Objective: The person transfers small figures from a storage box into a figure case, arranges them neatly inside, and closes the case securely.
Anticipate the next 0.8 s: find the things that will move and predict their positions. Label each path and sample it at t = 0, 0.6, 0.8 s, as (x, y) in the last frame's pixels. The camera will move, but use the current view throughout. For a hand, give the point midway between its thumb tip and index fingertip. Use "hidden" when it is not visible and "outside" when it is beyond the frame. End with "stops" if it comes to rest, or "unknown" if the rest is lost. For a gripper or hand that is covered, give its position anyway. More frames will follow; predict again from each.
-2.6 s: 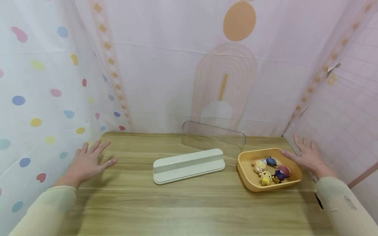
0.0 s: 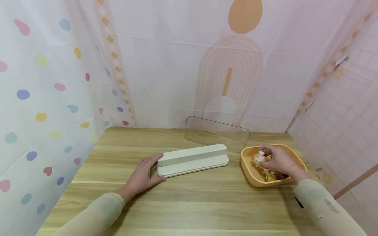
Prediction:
orange-haired figure with white hat: (259, 159) (236, 149) (221, 148)
right hand: (249, 157) (227, 147) (216, 147)

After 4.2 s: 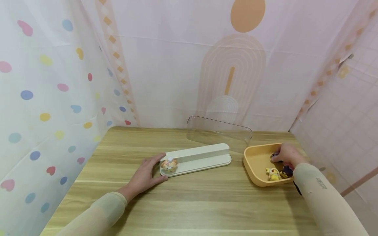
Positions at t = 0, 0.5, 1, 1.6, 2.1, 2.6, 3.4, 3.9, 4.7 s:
small dark blue figure: (275, 155) (271, 157) (266, 159) (265, 156) (266, 156) (267, 156) (225, 148) (188, 161) (183, 165)
right hand: (263, 159) (260, 159) (254, 158) (252, 156) (255, 156) (258, 158) (217, 147) (180, 161) (175, 164)

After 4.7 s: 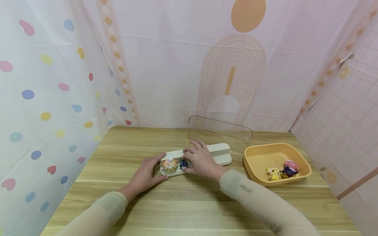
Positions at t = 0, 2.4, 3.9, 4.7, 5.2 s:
pink and white figure: (291, 166) hidden hidden (271, 155) (258, 143)
right hand: (175, 163) (268, 157) unknown

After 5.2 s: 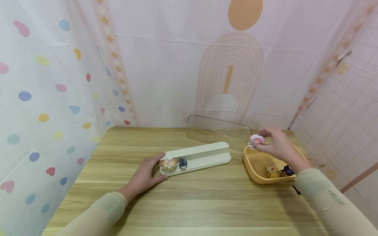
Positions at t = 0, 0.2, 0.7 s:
pink and white figure: (256, 141) (238, 142) (201, 157)
right hand: (246, 142) (228, 143) (193, 156)

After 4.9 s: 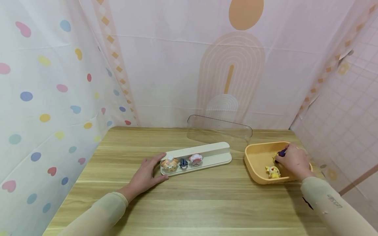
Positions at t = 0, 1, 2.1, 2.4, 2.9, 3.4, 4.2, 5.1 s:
figure with dark purple hat: (281, 154) (253, 139) (209, 155) stops
right hand: (273, 154) (245, 139) (200, 154) (199, 154) (198, 153) (198, 154) (250, 145) (259, 171)

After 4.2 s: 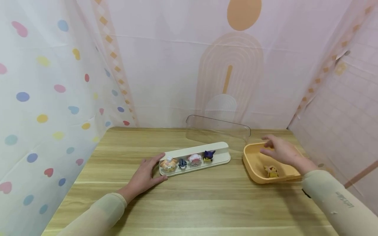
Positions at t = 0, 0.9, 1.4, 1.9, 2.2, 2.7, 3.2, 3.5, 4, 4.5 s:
yellow and white figure: (271, 172) (268, 170) (271, 159) (273, 159) (273, 155) (252, 147) (228, 151) (224, 153) (221, 155) (221, 155)
right hand: (249, 145) (258, 171) (260, 162) (259, 156) (258, 153) (243, 146) (218, 152) (214, 154) (212, 154) (211, 153)

